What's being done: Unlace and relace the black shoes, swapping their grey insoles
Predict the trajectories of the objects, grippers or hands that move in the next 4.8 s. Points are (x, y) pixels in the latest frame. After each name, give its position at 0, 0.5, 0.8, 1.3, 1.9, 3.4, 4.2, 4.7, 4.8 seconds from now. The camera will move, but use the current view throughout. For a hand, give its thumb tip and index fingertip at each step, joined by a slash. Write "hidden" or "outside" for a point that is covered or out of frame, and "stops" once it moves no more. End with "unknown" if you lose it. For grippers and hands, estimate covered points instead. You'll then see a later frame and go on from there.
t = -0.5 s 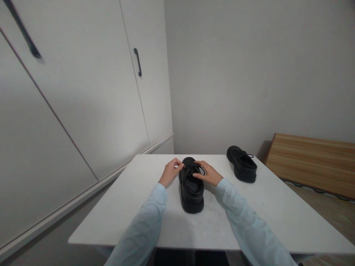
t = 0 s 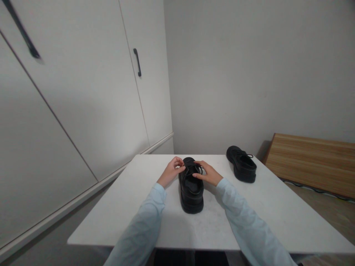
black shoelace: (187, 168) (186, 167) (184, 167) (179, 163) (174, 163) (192, 168) (210, 158) (214, 165) (214, 168)
left hand: (186, 167)/(182, 164) (183, 164)/(179, 162) (184, 169)/(182, 165) (176, 164)/(174, 161) (170, 156)/(168, 155) (189, 169)/(188, 167) (181, 165)/(183, 165) stops
right hand: (193, 175)/(193, 163) (193, 175)/(193, 163) (193, 175)/(193, 163) (193, 175)/(193, 163) (194, 175)/(193, 163) (193, 170)/(191, 164) (217, 152)/(222, 149) (228, 152)/(225, 152) (221, 155)/(219, 153)

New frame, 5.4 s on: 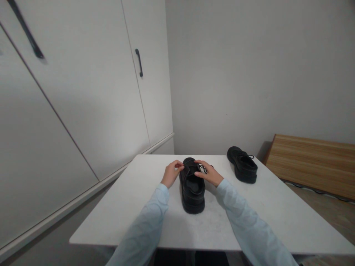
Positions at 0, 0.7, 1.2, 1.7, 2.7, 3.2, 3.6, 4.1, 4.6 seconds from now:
black shoelace: (197, 168) (188, 167) (184, 161) (187, 167) (175, 161) (177, 165) (178, 167) (178, 166) (172, 157)
left hand: (184, 167)/(184, 167) (182, 164)/(182, 165) (180, 161)/(179, 162) (183, 167)/(183, 167) (167, 155)/(166, 157) (178, 159)/(176, 161) (183, 170)/(182, 169) (179, 168)/(181, 169) (170, 156)/(169, 158)

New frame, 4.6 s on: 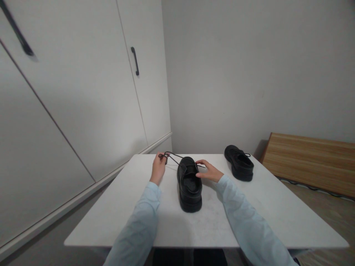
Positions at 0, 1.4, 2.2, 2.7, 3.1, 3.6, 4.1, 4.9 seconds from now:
black shoelace: (169, 156) (156, 159) (171, 176) (171, 181) (169, 178) (167, 179) (165, 172) (149, 162)
left hand: (167, 156)/(166, 157) (151, 153)/(149, 154) (173, 170)/(179, 167) (175, 173)/(172, 172) (169, 180)/(172, 176) (169, 173)/(172, 174) (164, 171)/(165, 171) (155, 166)/(153, 165)

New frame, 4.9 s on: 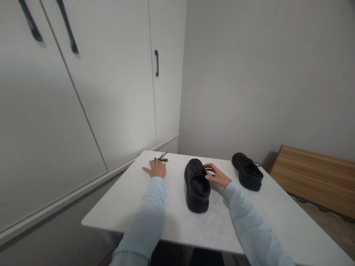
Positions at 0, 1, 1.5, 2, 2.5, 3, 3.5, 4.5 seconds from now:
left hand: (164, 164)/(162, 162) (202, 188)/(202, 187) (203, 184)/(202, 182) (202, 186)/(202, 185) (203, 187)/(204, 189) (202, 190)/(201, 187) (200, 190)/(201, 191) (199, 184)/(199, 183)

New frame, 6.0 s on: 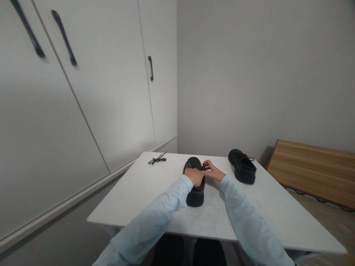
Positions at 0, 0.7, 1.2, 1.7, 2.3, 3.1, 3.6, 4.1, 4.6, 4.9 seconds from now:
grey insole: hidden hidden (199, 167) (198, 179) (195, 177) (207, 154) (197, 175) (198, 180) (198, 182) (189, 171)
right hand: (200, 173)/(204, 166) (200, 173)/(204, 165) (200, 173)/(204, 166) (200, 173)/(203, 166) (201, 173)/(202, 165) (209, 163)/(209, 162) (209, 161)/(207, 159) (206, 163)/(204, 160) (206, 162)/(204, 159) (209, 159)/(206, 154)

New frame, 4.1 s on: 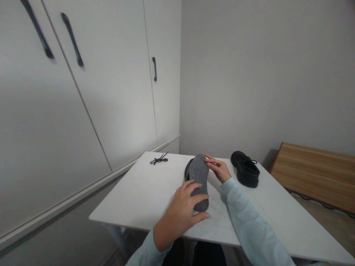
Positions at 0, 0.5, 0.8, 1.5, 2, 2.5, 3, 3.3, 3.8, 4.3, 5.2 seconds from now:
black leather shoe: (194, 183) (194, 183) (194, 183) (194, 183) (194, 183) (194, 183) (192, 183) (192, 184) (177, 162) (156, 159) (154, 161)
grey insole: (199, 182) (199, 184) (190, 172) (158, 163) (157, 160) (156, 163) (156, 163) (156, 163) (156, 163) hidden hidden
left hand: (208, 214)/(210, 197) (192, 181)/(198, 179) (183, 171)/(188, 166) (153, 164)/(157, 160) (161, 166)/(157, 164) (192, 175)/(190, 170) (201, 206)/(200, 196) (202, 206)/(199, 197) (177, 176)/(179, 172) (154, 171)/(157, 166) (162, 161)/(160, 158)
right hand: (207, 164)/(205, 161) (207, 163)/(206, 160) (210, 160)/(207, 155) (200, 174)/(197, 164) (200, 173)/(197, 164) (203, 166)/(198, 164) (207, 163)/(203, 164) (206, 166)/(204, 169) (206, 167)/(205, 171) stops

